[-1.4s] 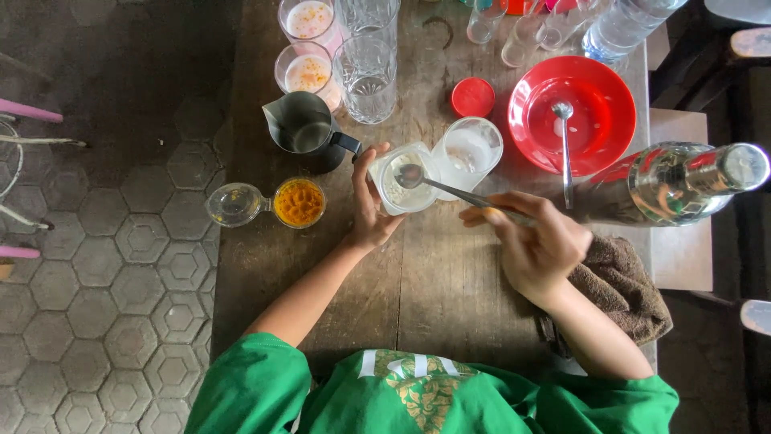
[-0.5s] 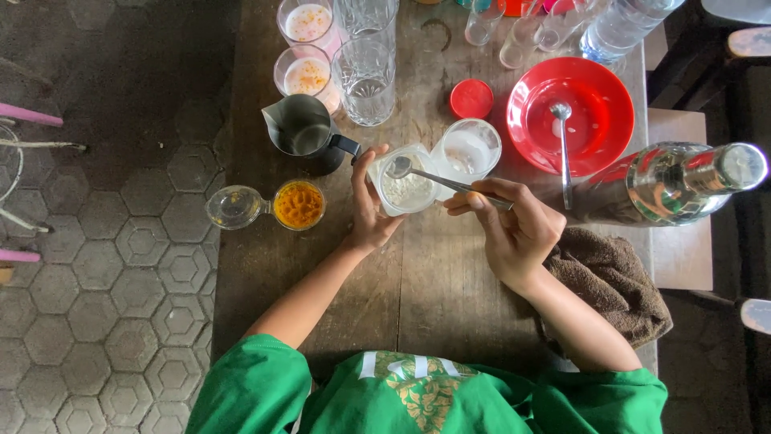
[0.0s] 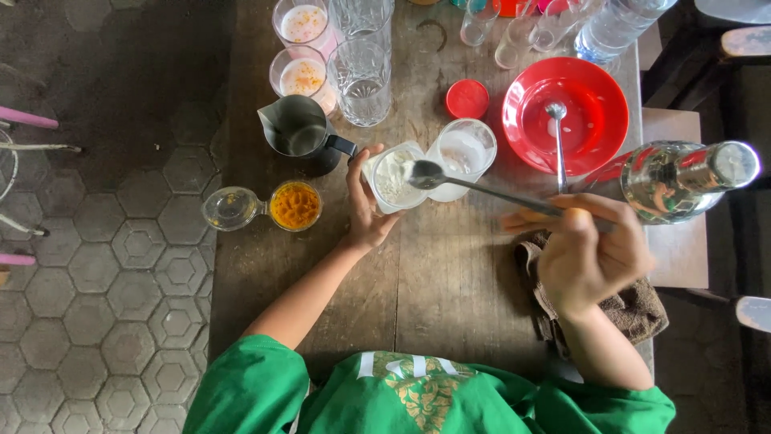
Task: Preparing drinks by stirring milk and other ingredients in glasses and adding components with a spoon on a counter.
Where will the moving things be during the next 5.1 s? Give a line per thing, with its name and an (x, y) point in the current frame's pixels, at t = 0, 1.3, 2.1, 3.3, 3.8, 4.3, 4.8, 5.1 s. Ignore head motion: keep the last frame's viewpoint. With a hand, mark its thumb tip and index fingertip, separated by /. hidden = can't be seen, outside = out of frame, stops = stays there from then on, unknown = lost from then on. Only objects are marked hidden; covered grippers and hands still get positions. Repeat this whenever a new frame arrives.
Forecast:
long-handled metal spoon: (500, 195) (556, 207) (431, 196) (528, 187) (521, 177) (544, 203) (442, 191) (434, 191)
right hand: (579, 210)/(566, 200) (633, 255)/(625, 236) (453, 213)/(458, 204) (616, 201)/(603, 204) (556, 202)/(548, 199) (610, 241)/(598, 219) (467, 205)/(472, 198) (456, 205)/(460, 196)

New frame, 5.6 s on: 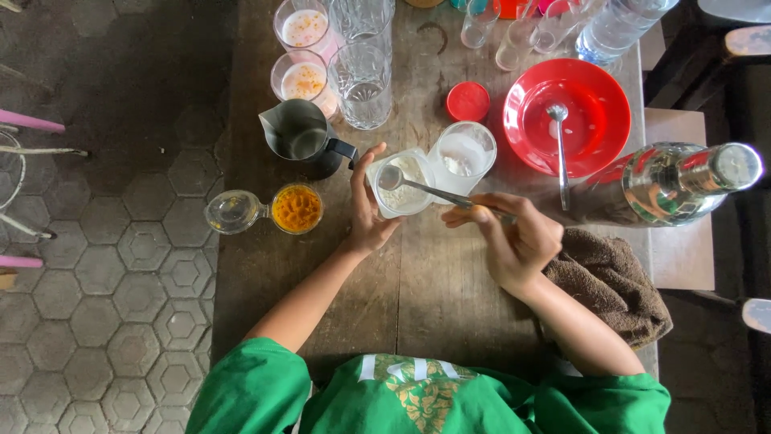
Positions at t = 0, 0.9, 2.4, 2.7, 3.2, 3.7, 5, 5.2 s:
long-handled metal spoon: (441, 194) (554, 177) (437, 204) (444, 198) (510, 181) (515, 179) (437, 203) (442, 200)
right hand: (478, 210)/(473, 200) (615, 197)/(607, 194) (454, 223)/(460, 213) (478, 215)/(476, 206) (590, 189)/(578, 190) (575, 190)/(560, 198) (457, 224)/(465, 213) (475, 219)/(478, 208)

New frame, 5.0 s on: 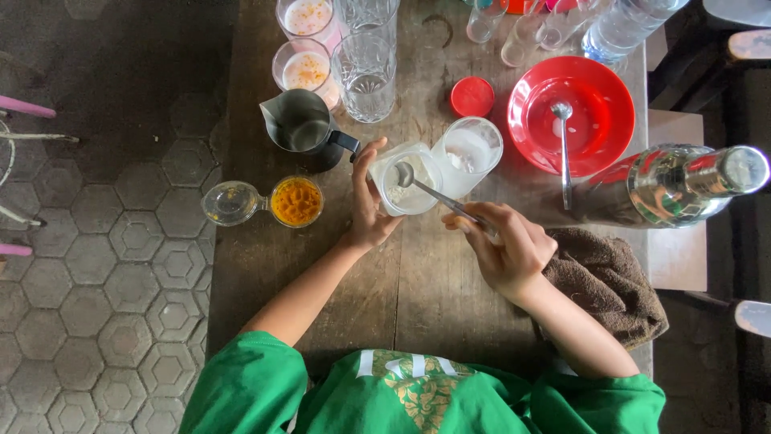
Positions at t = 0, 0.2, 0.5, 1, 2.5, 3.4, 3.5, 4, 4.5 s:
long-handled metal spoon: (443, 199) (448, 196) (464, 192) (582, 179) (441, 206) (507, 187) (539, 180) (508, 181) (467, 199)
right hand: (463, 222)/(471, 210) (481, 217)/(484, 206) (499, 206)/(496, 196) (677, 200)/(656, 193) (463, 225)/(465, 214) (587, 197)/(572, 196) (625, 196)/(612, 196) (548, 223)/(544, 209) (555, 246)/(536, 240)

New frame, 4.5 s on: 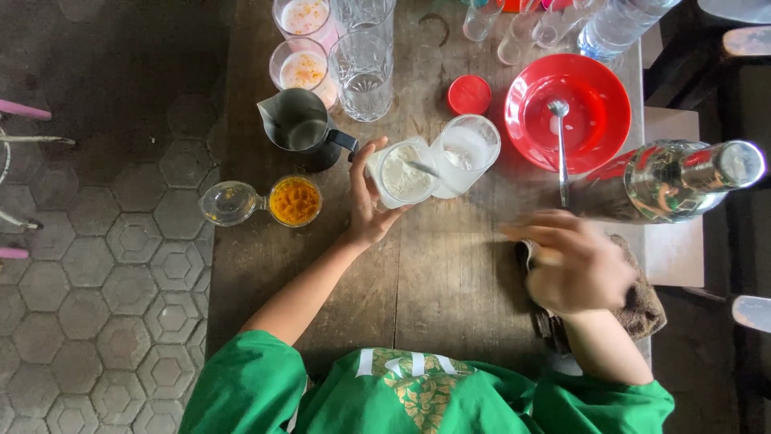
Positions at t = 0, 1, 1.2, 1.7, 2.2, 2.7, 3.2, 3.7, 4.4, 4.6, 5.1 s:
long-handled metal spoon: (464, 197) (412, 202) (412, 202) (412, 202) (412, 202) (416, 207) (427, 198) (440, 200) (441, 194) (464, 192) (564, 182)
right hand: (551, 242)/(532, 236) (438, 191)/(483, 126) (442, 191)/(487, 138) (442, 188)/(485, 141) (438, 184)/(491, 125) (423, 230)/(425, 201) (439, 211)/(430, 205) (448, 213)/(447, 207) (450, 201)/(449, 196) (483, 200)/(478, 191) (607, 205)/(595, 198)

